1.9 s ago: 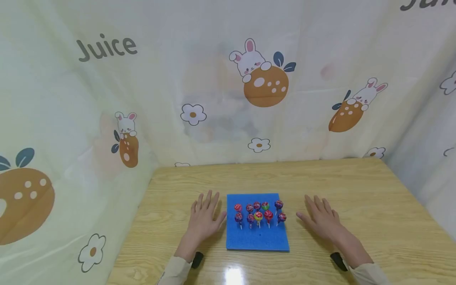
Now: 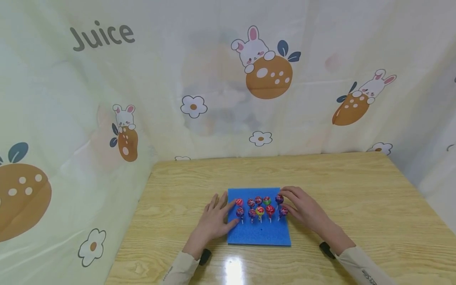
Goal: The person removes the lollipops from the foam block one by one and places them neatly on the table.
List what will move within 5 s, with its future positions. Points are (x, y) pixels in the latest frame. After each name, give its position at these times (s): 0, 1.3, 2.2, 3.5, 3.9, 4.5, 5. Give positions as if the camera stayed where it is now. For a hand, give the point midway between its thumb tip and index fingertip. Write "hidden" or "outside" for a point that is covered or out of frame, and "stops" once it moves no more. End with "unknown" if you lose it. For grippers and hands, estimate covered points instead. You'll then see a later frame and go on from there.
purple lollipop: (279, 200) (291, 195) (298, 211) stops
right hand: (286, 199) (297, 190) (303, 206) (301, 204) (299, 197) (294, 202) (290, 210)

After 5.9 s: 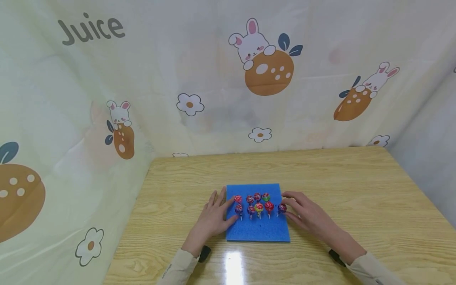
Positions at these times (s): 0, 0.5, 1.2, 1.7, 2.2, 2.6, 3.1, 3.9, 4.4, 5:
purple lollipop: (282, 208) (282, 207) (282, 204) (282, 208) (282, 208) (286, 208) (291, 208) (299, 204) (305, 206) (306, 207)
right hand: (287, 206) (288, 205) (288, 200) (289, 203) (288, 203) (292, 203) (297, 202) (305, 199) (309, 201) (310, 203)

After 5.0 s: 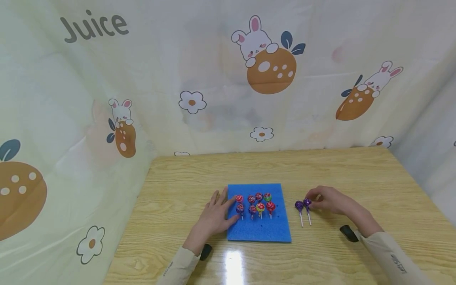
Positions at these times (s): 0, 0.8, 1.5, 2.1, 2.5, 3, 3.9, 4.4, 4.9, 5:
right hand: (312, 202) (312, 202) (311, 197) (303, 196) (297, 195) (286, 194) (275, 196) stops

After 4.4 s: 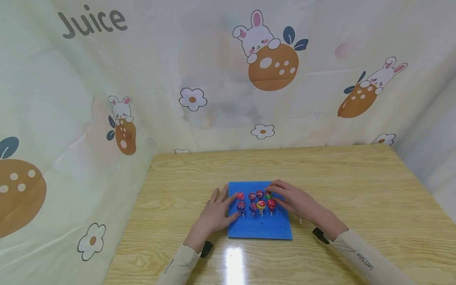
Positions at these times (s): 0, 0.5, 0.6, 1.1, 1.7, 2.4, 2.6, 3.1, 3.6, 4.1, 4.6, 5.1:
green lollipop: (269, 196) (268, 196) (268, 196) (269, 194) (271, 191) (277, 200) (279, 201) (280, 204) (284, 205) (290, 205) (297, 200) (306, 196)
right hand: (274, 194) (274, 194) (274, 194) (275, 194) (279, 189) (283, 195) (284, 196) (286, 199) (289, 199) (294, 199) (302, 194) (311, 191)

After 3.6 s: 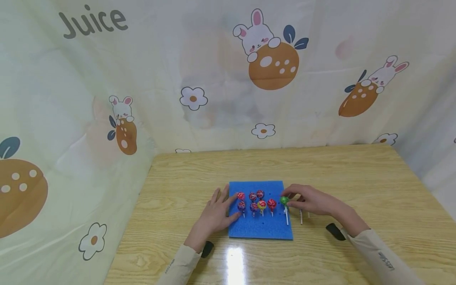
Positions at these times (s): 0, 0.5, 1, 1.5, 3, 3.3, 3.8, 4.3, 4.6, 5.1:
green lollipop: (285, 204) (290, 205) (299, 197) (305, 192) (319, 201) stops
right hand: (289, 198) (295, 198) (302, 194) (312, 191) (321, 199) (321, 198) (320, 196) (314, 191) (311, 191) (302, 192)

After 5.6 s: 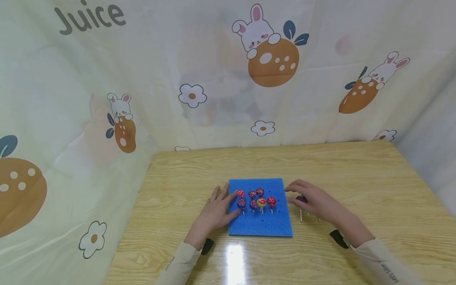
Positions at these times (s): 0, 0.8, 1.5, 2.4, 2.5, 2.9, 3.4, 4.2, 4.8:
red lollipop: (271, 203) (271, 203) (271, 203) (273, 198) (273, 198) (274, 199) (275, 203) (280, 207) (287, 209)
right hand: (293, 195) (279, 201) (277, 200) (280, 197) (280, 196) (281, 196) (282, 199) (286, 201) (292, 202)

